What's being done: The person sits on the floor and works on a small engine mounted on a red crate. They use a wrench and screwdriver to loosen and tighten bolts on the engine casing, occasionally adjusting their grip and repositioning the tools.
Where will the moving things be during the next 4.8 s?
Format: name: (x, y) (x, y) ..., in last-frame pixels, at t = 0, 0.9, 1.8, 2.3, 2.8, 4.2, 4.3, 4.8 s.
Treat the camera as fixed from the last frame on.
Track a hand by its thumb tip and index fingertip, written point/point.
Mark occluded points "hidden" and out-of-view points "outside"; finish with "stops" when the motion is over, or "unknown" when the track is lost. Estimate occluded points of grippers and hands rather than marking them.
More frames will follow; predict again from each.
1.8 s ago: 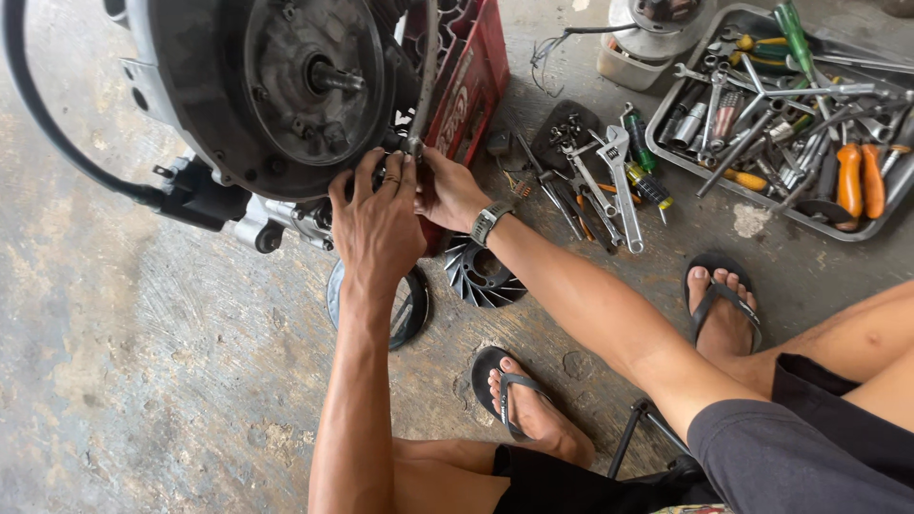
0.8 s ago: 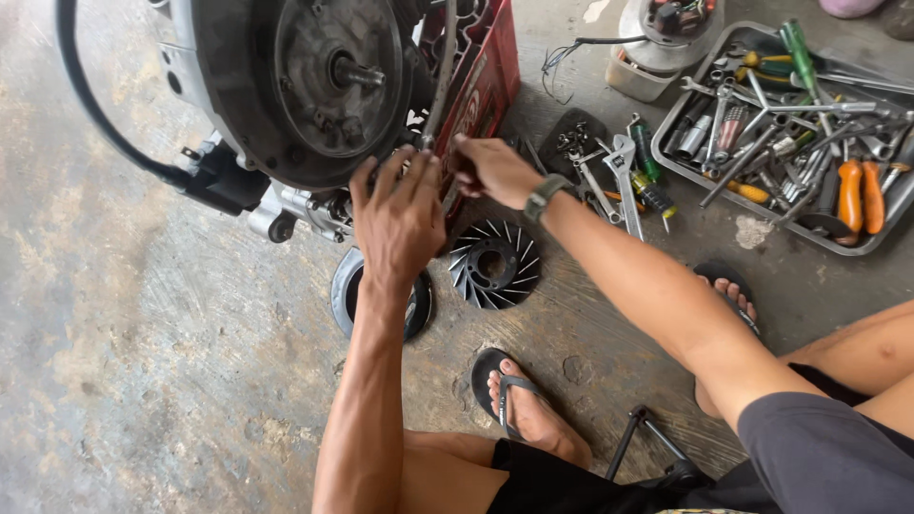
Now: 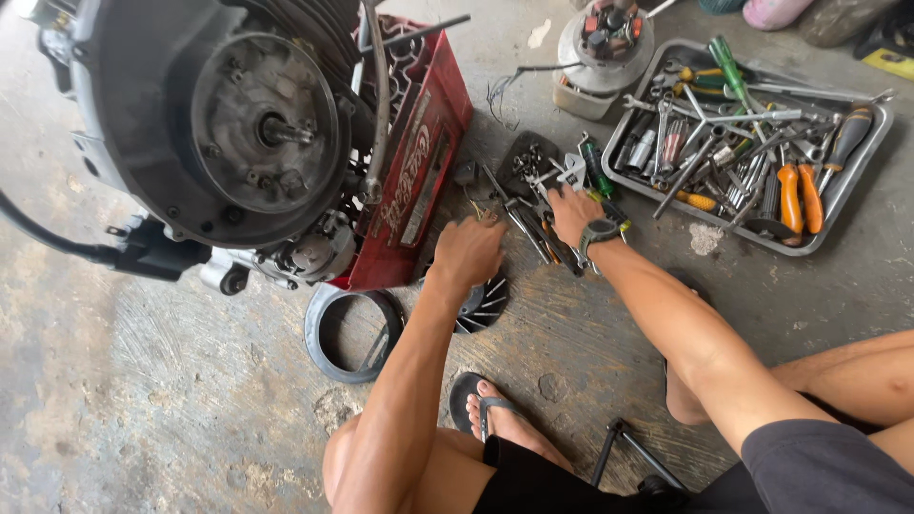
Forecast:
silver open-ended wrench: (553, 204) (477, 191) (418, 248) (423, 230) (418, 221) (410, 165) (411, 166) (419, 230)
left hand: (502, 251)/(502, 232) (445, 230)/(451, 209) (352, 237)/(365, 200) (351, 234)/(362, 199) (343, 232)/(361, 198) (351, 218)/(345, 194) (351, 221)/(346, 197) (346, 225)/(356, 198)
right hand: (555, 222)/(553, 195) (497, 187)/(491, 176) (433, 251)/(425, 239) (441, 243)/(424, 229) (433, 230)/(427, 213) (416, 179)/(440, 141) (420, 184)/(451, 158) (423, 233)/(429, 230)

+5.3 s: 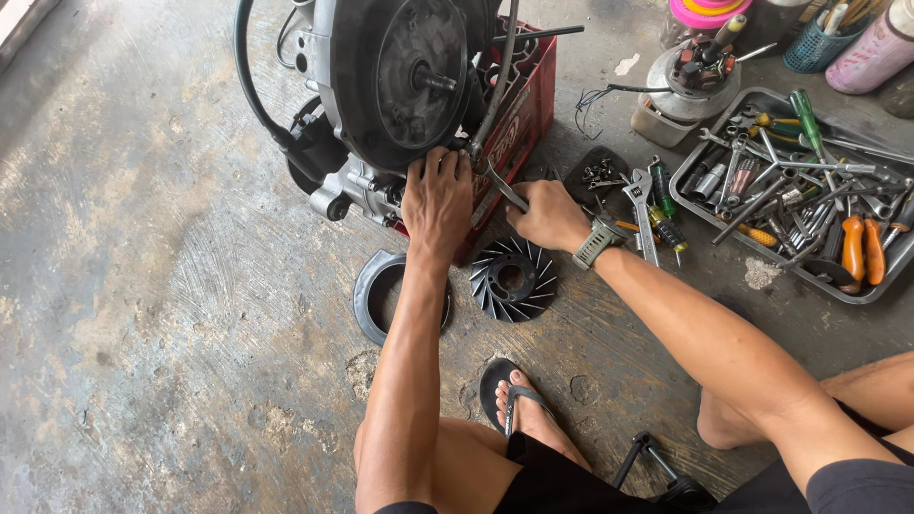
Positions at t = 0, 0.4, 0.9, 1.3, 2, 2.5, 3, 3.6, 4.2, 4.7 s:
silver open-ended wrench: (513, 196) (509, 191) (511, 194) (515, 184) (514, 171) (514, 149) (529, 143) (515, 186) stops
right hand: (505, 204)/(507, 201) (511, 212)/(515, 206) (503, 202)/(512, 217) (516, 198)/(525, 189) (534, 186)/(525, 161) (541, 147)/(538, 140) (528, 161)/(553, 143) (515, 197)/(527, 188) (516, 199)/(518, 174) (516, 204)/(516, 182)

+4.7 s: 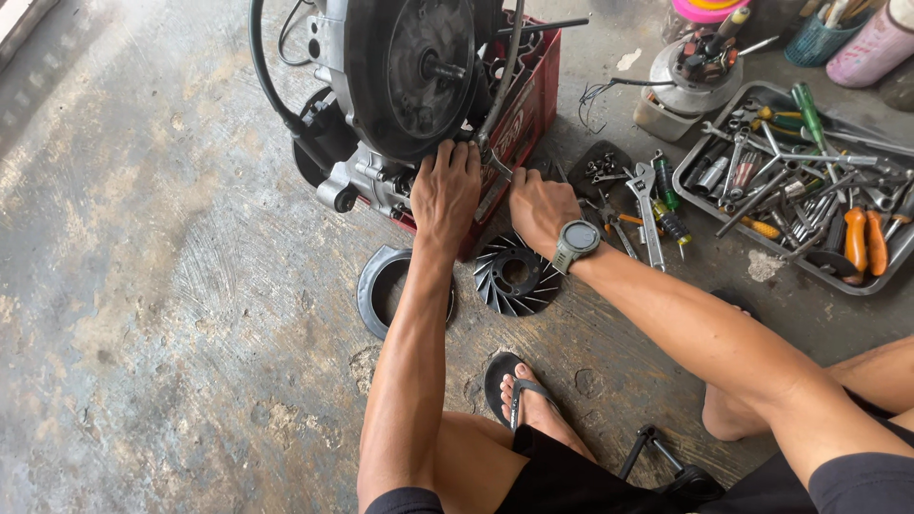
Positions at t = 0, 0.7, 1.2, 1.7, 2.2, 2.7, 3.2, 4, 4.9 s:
silver open-ended wrench: (514, 178) (519, 167) (522, 154) (519, 144) (513, 139) (547, 129) (524, 178) (515, 172) (516, 177)
right hand: (522, 196)/(522, 174) (532, 181)/(533, 163) (545, 163)/(540, 147) (532, 149)/(528, 132) (534, 144)/(532, 127) (549, 147)/(564, 127) (524, 187)/(534, 185) (527, 188)/(528, 171) (524, 193)/(529, 173)

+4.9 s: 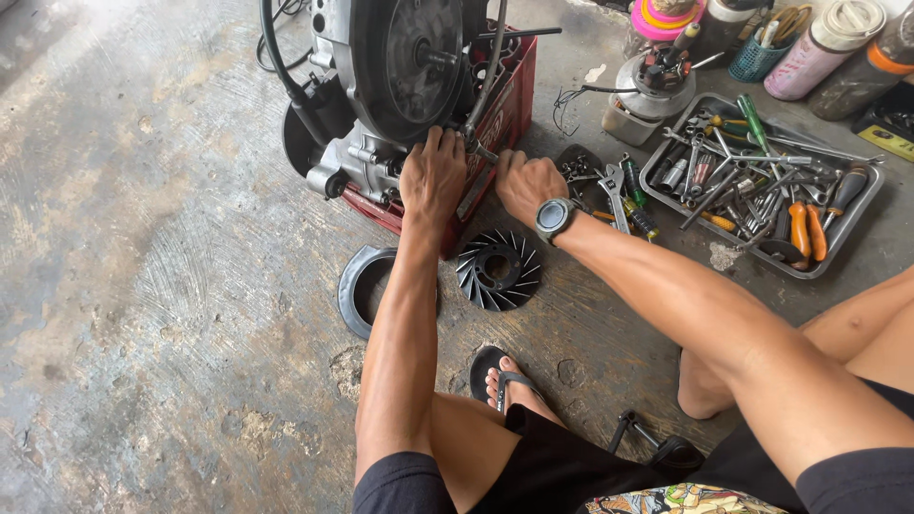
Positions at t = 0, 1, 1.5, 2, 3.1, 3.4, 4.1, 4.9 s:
silver open-ended wrench: (498, 161) (507, 147) (509, 138) (508, 126) (502, 131) (502, 123) (503, 122) (524, 112)
right hand: (506, 176)/(511, 157) (522, 165)/(523, 147) (530, 150)/(525, 137) (532, 137)/(525, 126) (501, 153)/(512, 133) (511, 145)/(517, 127) (526, 147)/(509, 114) (524, 135)/(526, 106)

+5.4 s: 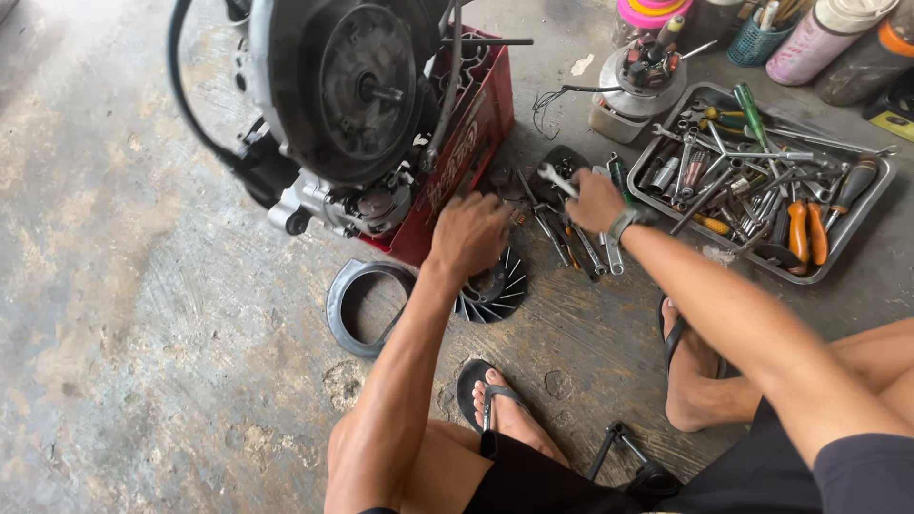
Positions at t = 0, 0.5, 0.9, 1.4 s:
silver open-ended wrench: (567, 187) (571, 214) (585, 252) (585, 252)
left hand: (504, 226)/(508, 214) (526, 252)/(521, 239) (509, 235)/(501, 209) (422, 240)/(405, 203)
right hand: (567, 208)/(571, 190) (576, 228)/(577, 215) (537, 179)/(542, 161) (489, 148)/(476, 131)

